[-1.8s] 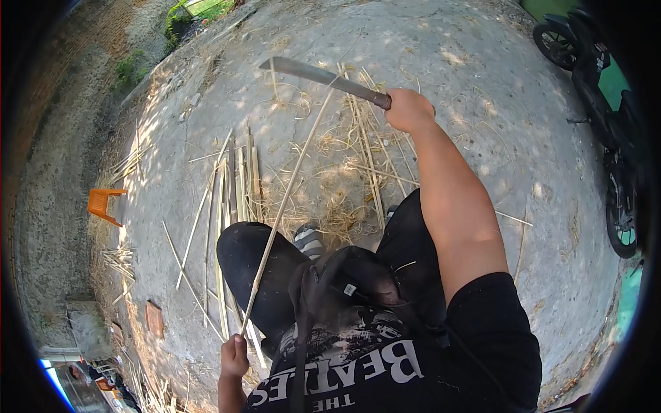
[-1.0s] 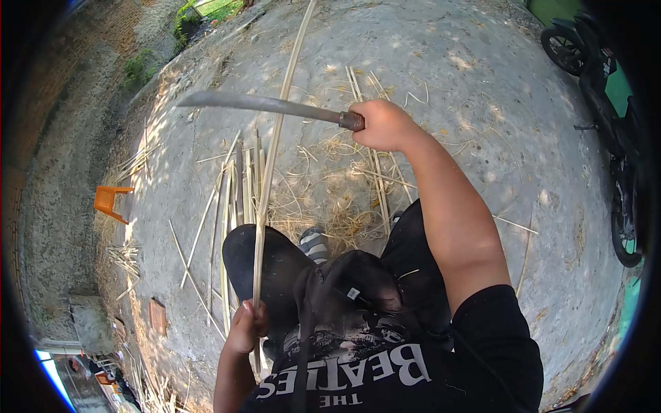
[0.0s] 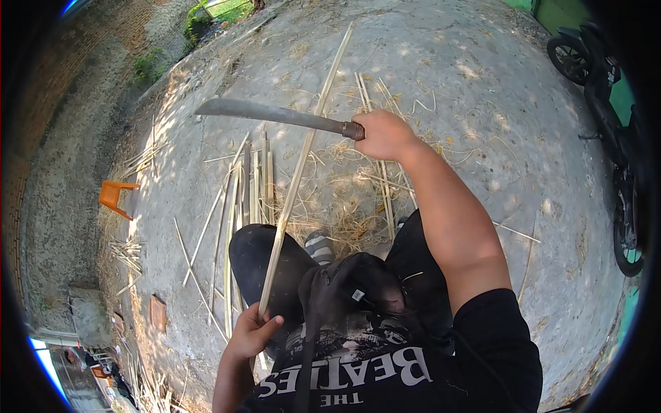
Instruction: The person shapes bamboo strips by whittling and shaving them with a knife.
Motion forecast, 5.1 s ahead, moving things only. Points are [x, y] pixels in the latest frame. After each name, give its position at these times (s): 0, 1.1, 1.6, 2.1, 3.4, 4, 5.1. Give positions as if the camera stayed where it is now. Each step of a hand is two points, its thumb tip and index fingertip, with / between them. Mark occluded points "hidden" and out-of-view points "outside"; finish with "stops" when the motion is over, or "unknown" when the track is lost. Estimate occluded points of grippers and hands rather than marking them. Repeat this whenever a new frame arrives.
machete with a brown handle: [299, 119] [312, 116] [326, 101] [324, 119] [330, 123] [351, 107] [434, 89]
long thin bamboo strip: [299, 170] [285, 178] [291, 185] [294, 198] [307, 198] [314, 194] [315, 180]
left hand: [282, 319]/[268, 320] [263, 328]/[246, 333] [258, 332]/[242, 339] [245, 334]/[247, 348] [252, 324]/[252, 336] [257, 318]/[257, 330] [259, 315]/[260, 324]
right hand: [361, 142]/[362, 137] [373, 140]/[372, 137] [380, 135]/[379, 130] [380, 141]/[376, 139] [384, 143]/[380, 140] [396, 134]/[395, 132] [427, 119]/[434, 121]

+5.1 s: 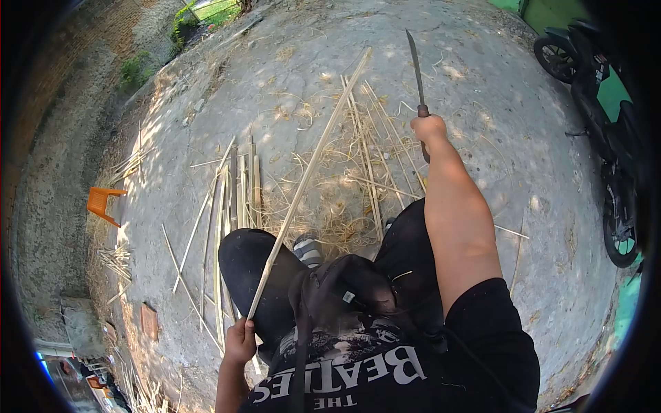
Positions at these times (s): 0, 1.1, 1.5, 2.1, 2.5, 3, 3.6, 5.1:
machete with a brown handle: [420, 91] [278, 192] [285, 172] [285, 174] [290, 149] [284, 188] [292, 152] [295, 160]
long thin bamboo strip: [303, 184] [284, 202] [277, 195] [283, 195] [280, 190] [289, 188] [289, 185] [272, 210]
left hand: [251, 320]/[253, 330] [252, 315]/[254, 330] [252, 315]/[254, 330] [252, 314]/[253, 328] [254, 315]/[253, 329] [255, 315]/[253, 329] [255, 316]/[254, 331] [237, 341]/[240, 353]
right hand: [413, 121]/[420, 122] [336, 187]/[331, 185] [343, 172]/[338, 171] [342, 175]/[337, 174] [345, 166]/[341, 163] [343, 169]/[338, 166] [352, 152]/[347, 149] [353, 164]/[351, 161]

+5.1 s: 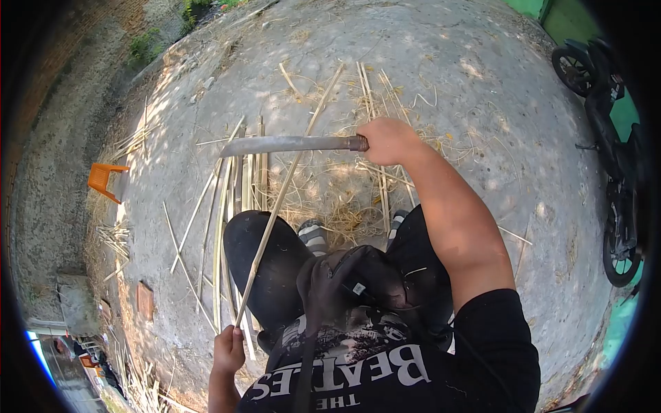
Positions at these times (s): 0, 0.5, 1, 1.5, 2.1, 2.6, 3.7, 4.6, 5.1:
machete with a brown handle: [312, 142] [345, 101] [375, 88] [331, 123] [435, 63] [259, 175] [275, 188] [266, 184] [283, 114]
long thin bamboo strip: [282, 193] [285, 207] [299, 212] [284, 191] [266, 143] [258, 121] [283, 154] [273, 155] [278, 163]
left hand: [237, 329]/[240, 340] [230, 337]/[231, 349] [237, 329]/[236, 340] [227, 327]/[227, 340] [231, 302]/[236, 317] [240, 274]/[251, 294] [267, 285]/[274, 292] [259, 286]/[264, 302] [250, 280]/[259, 306]
right hand: [372, 152]/[370, 148] [391, 129]/[391, 128] [404, 125]/[406, 126] [389, 130]/[389, 126] [422, 104]/[425, 108] [337, 164]/[336, 152] [343, 179]/[338, 172] [334, 178]/[329, 171] [339, 150]/[339, 142]

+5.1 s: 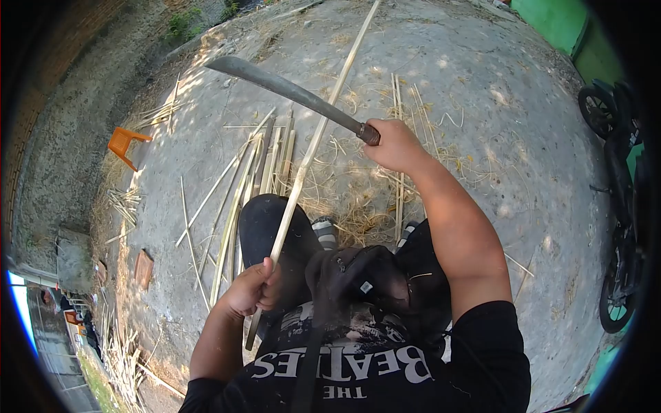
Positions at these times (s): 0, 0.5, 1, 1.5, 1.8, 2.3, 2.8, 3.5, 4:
machete with a brown handle: [322, 106] [338, 85] [297, 192] [295, 179] [300, 173] [302, 182] stops
long thin bamboo strip: [311, 151] [309, 153] [309, 144] [307, 129] [304, 158] [310, 171] [311, 172] [309, 172] [314, 178]
left hand: [263, 255]/[266, 283] [261, 263]/[265, 289] [275, 263]/[279, 268] [273, 253]/[260, 263] [258, 255]/[253, 269] [259, 268]/[255, 279] stops
right hand: [368, 149]/[370, 142] [371, 139]/[373, 132] [356, 182]/[358, 174] [358, 179]/[358, 172] [364, 179]/[363, 172] [361, 186]/[361, 178] [357, 187]/[361, 177] [353, 191]/[359, 180] [358, 190]/[360, 182]

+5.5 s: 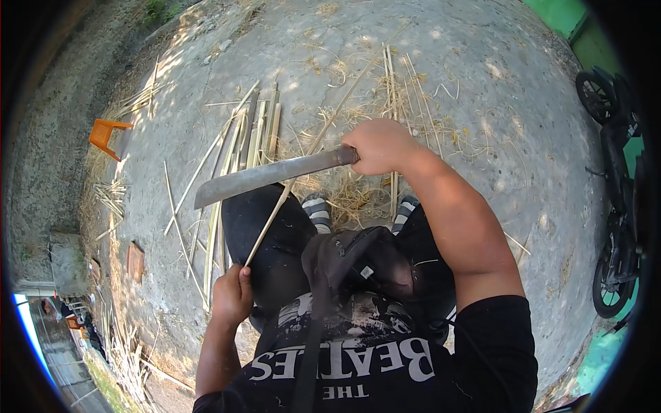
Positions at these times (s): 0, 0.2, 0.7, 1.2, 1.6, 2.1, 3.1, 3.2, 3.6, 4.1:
machete with a brown handle: [296, 166] [355, 86] [323, 119] [300, 155] [292, 170] [301, 149] [304, 167] [298, 182] [318, 142] [321, 128]
long thin bamboo strip: [307, 155] [295, 181] [301, 149] [301, 141] [304, 144] [306, 137] [312, 141] [313, 146] [314, 159] [298, 149]
left hand: [246, 267]/[244, 280] [240, 288]/[239, 300] [242, 279]/[245, 292] [242, 275]/[246, 291] [244, 276]/[246, 290] [247, 275]/[248, 289] [249, 271]/[252, 287] [248, 278]/[249, 294] [250, 287]/[255, 302] [239, 288]/[244, 302]
right hand: [363, 158]/[364, 151] [388, 126]/[391, 122] [384, 144]/[386, 138] [363, 165]/[359, 161] [359, 169]/[355, 163] [368, 153]/[365, 148] [365, 166]/[363, 160] [363, 167]/[361, 160] [374, 154]/[371, 147] [380, 141]/[377, 137]

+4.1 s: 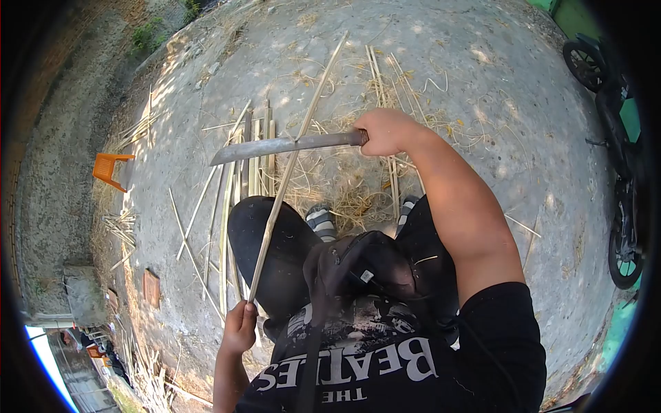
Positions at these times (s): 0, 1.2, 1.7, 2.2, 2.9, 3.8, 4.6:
machete with a brown handle: [308, 142] [316, 113] [330, 102] [319, 129] [340, 93] [339, 86] [346, 84]
long thin bamboo strip: [290, 165] [289, 157] [286, 162] [291, 165] [288, 163] [256, 163] [264, 154]
left hand: [249, 304]/[256, 317] [238, 301]/[242, 319] [229, 309]/[233, 327] [225, 307]/[227, 324] [216, 314]/[216, 331] [201, 315]/[204, 334] [199, 316]/[206, 332]
right hand: [367, 148]/[364, 144] [379, 131]/[376, 127] [386, 126]/[385, 121] [383, 136]/[382, 131] [392, 119]/[392, 115] stops

